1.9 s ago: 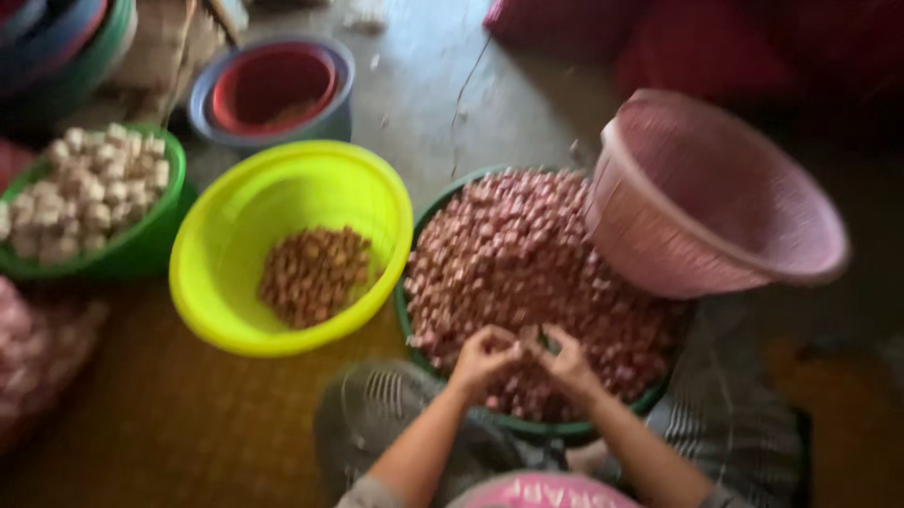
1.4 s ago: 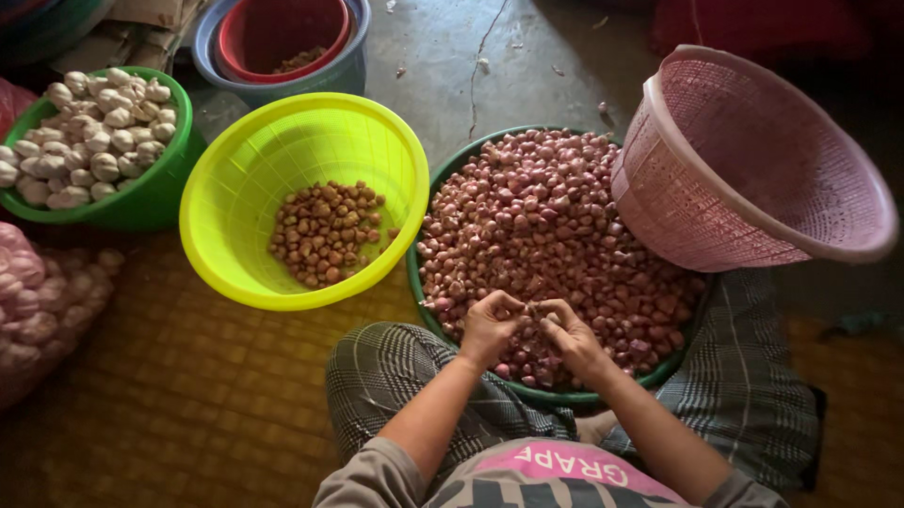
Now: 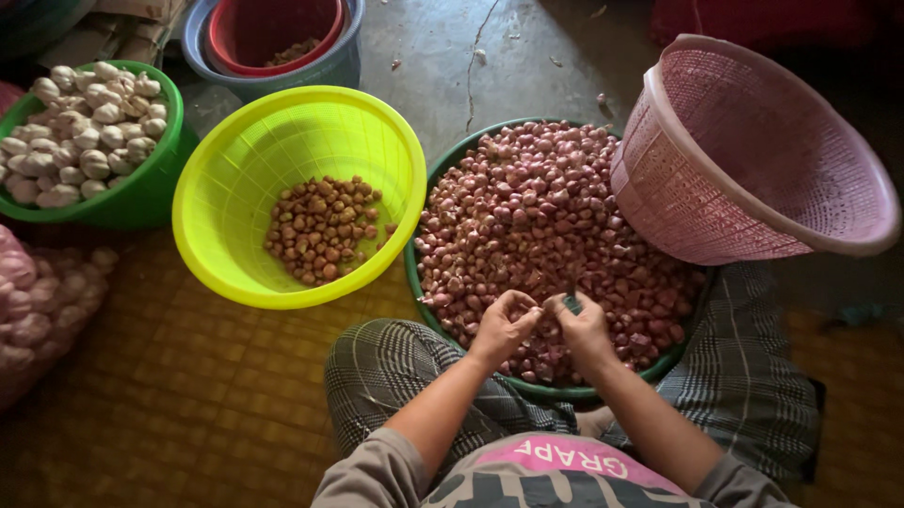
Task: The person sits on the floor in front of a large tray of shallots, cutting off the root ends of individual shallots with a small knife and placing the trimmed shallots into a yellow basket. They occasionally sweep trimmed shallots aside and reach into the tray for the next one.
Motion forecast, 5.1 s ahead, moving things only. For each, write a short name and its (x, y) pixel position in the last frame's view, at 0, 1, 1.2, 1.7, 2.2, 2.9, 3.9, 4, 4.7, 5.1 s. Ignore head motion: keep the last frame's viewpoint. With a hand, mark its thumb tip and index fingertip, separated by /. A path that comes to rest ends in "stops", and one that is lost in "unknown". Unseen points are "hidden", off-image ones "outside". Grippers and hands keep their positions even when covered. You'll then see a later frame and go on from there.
small green-handled knife: (572, 299) (573, 299) (573, 299) (566, 314) (577, 309) (589, 301) (547, 306) (557, 316) (559, 311) (552, 309)
left hand: (540, 312)/(537, 306) (448, 248)/(430, 234) (501, 298)/(499, 298) (545, 318)/(540, 316) (528, 300)/(530, 293) (521, 349)/(523, 344) (533, 307)/(529, 298) stops
right hand: (554, 302)/(550, 305) (559, 296)/(552, 285) (565, 309)/(561, 292) (550, 322)/(548, 307) (562, 311)/(560, 302) (572, 307)/(563, 301) (551, 310)/(539, 299) (544, 318)/(543, 298) (561, 310)/(549, 292) (552, 316)/(541, 297)

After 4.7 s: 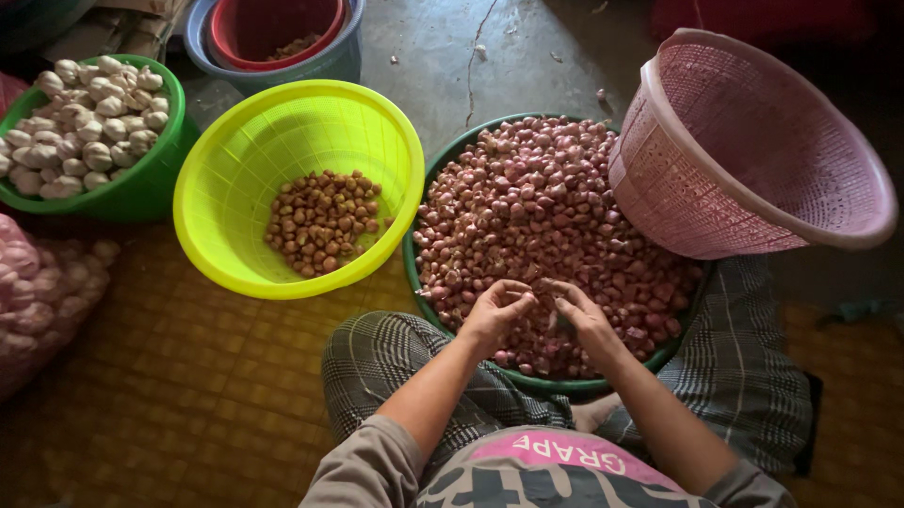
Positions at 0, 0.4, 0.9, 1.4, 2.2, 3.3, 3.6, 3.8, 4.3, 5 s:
small green-handled knife: (557, 303) (549, 302) (551, 303) (565, 299) (570, 285) (568, 287) (548, 291) (546, 295) (554, 300) (573, 293)
small red shallot: (533, 294) (526, 296) (534, 299) (523, 310) hidden hidden hidden hidden hidden hidden
left hand: (529, 297)/(528, 288) (528, 301)/(525, 293) (535, 304)/(532, 301) (531, 308)/(530, 303) (456, 241)/(454, 230) (532, 289)/(539, 291) (526, 285)/(527, 283) (528, 288)/(527, 288) (541, 302)/(537, 293) (541, 307)/(540, 295)
right hand: (558, 302)/(547, 285) (549, 309)/(538, 289) (548, 307)/(542, 304) (559, 300)/(555, 286) (553, 287)/(553, 279) (552, 287)/(548, 282) (553, 297)/(542, 278) (547, 300)/(535, 288) (557, 295)/(550, 289) (557, 291)/(552, 293)

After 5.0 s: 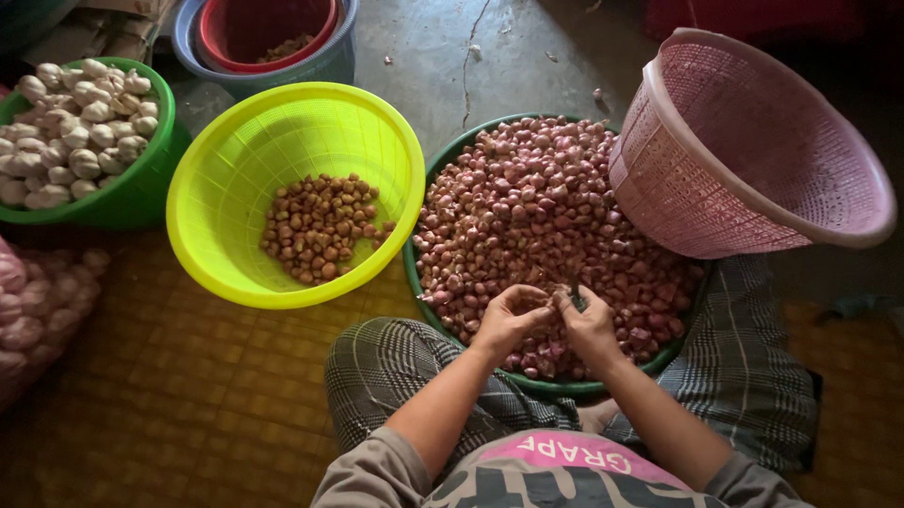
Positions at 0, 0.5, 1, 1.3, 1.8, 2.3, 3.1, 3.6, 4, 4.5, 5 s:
small green-handled knife: (576, 295) (587, 292) (577, 297) (579, 299) (547, 304) (564, 291) (565, 298) (557, 300) (556, 296) (546, 299) (565, 294)
small red shallot: hidden hidden hidden hidden (519, 295) (541, 300) hidden hidden hidden hidden hidden
left hand: (545, 311)/(544, 298) (546, 316)/(540, 292) (529, 297)/(532, 287) (480, 278)/(483, 277) (527, 290)/(523, 289) (537, 299)/(534, 296) (503, 271)/(502, 270) (492, 277)/(499, 267) (531, 295)/(530, 293) stops
right hand: (561, 294)/(555, 295) (566, 287)/(565, 293) (559, 300)/(559, 296) (560, 306)/(557, 298) (529, 312)/(532, 294) (552, 296)/(544, 288) (568, 293)/(557, 287) (555, 299)/(546, 297) (541, 297)/(537, 292) (545, 305)/(538, 291) (558, 297)/(555, 279)

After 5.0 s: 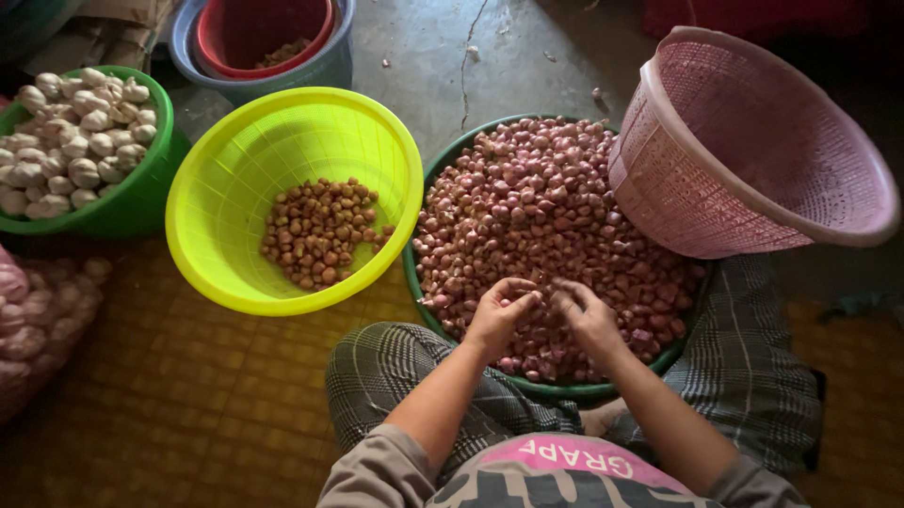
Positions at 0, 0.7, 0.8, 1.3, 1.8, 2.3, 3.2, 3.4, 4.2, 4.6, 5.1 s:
small green-handled knife: (565, 296) (570, 297) (571, 300) (554, 300) (548, 310) (560, 302) (565, 302) (557, 306) (546, 308) (552, 295) (546, 300)
small red shallot: (538, 294) (341, 187) (310, 170) hidden hidden hidden hidden hidden hidden hidden hidden
small red shallot: hidden hidden hidden hidden hidden hidden (514, 305) (531, 304) (535, 304) (371, 180) hidden
left hand: (532, 299)/(532, 290) (476, 276)/(475, 272) (481, 287)/(481, 288) (527, 307)/(526, 300) (526, 310)/(521, 310) (527, 306)/(529, 312) (521, 303)/(515, 302) (541, 305)/(540, 306) (540, 311)/(539, 309) (424, 244)/(415, 217) (473, 288)/(469, 284)
right hand: (558, 300)/(556, 282) (552, 306)/(556, 285) (554, 307)/(563, 286) (535, 304)/(529, 299) (530, 315)/(531, 311) (536, 312)/(537, 286) (542, 306)/(549, 288) (537, 310)/(536, 302) (542, 312)/(538, 299) (552, 301)/(544, 286) (532, 307)/(530, 292)

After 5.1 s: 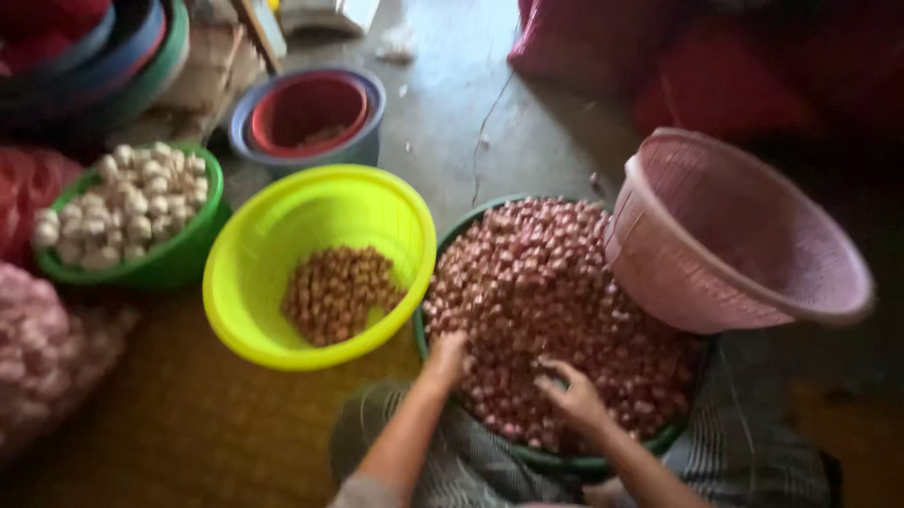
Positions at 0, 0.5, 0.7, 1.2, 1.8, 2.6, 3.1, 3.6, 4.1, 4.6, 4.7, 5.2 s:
small green-handled knife: (549, 371) (568, 364) (574, 362) (567, 369) (548, 371) (550, 372) (554, 376) (549, 376) (549, 371) (585, 356) (584, 355) (565, 363)
left hand: (478, 356)/(474, 352) (541, 369)/(538, 367) (531, 366)/(533, 364) (535, 372)/(537, 360) (532, 370)/(530, 367) (529, 374)/(525, 358) (524, 372)/(524, 358) (521, 362)/(522, 356) (526, 371)/(520, 354) (521, 365)/(523, 359) (527, 368)/(528, 361) (537, 368)/(536, 361)
right hand: (536, 378)/(533, 362) (546, 364)/(543, 361) (554, 366)/(551, 363) (551, 372)/(549, 360) (545, 382)/(538, 365) (555, 376)/(542, 363) (554, 378)/(541, 359) (546, 383)/(537, 364) (552, 379)/(540, 361) (584, 363)/(584, 332) (580, 363)/(581, 332) (550, 366)/(545, 355)

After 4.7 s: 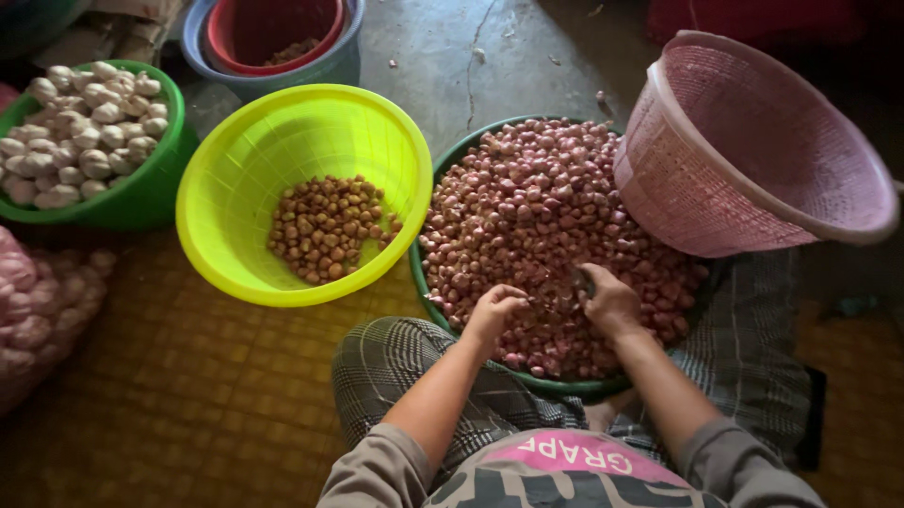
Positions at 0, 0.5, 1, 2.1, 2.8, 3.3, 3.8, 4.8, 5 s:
small green-handled knife: (583, 282) (566, 290) (547, 301) (578, 293) (617, 275) (607, 279) (570, 292) stops
small red shallot: hidden hidden hidden hidden hidden (583, 281) (548, 295) (532, 293) (535, 292)
left hand: (526, 296)/(527, 290) (536, 296)/(535, 289) (532, 295)/(530, 291) (547, 305)/(544, 297) (518, 280)/(517, 283) (540, 296)/(544, 289) (539, 298)/(538, 296) (531, 289)/(533, 287) (528, 289)/(545, 287)
right hand: (579, 290)/(581, 259) (550, 294)/(545, 283) (547, 307)/(544, 291) (560, 289)/(558, 291) (594, 273)/(603, 260) (577, 279)/(583, 270) (551, 295)/(547, 289) (545, 305)/(541, 299) (547, 298)/(545, 296)

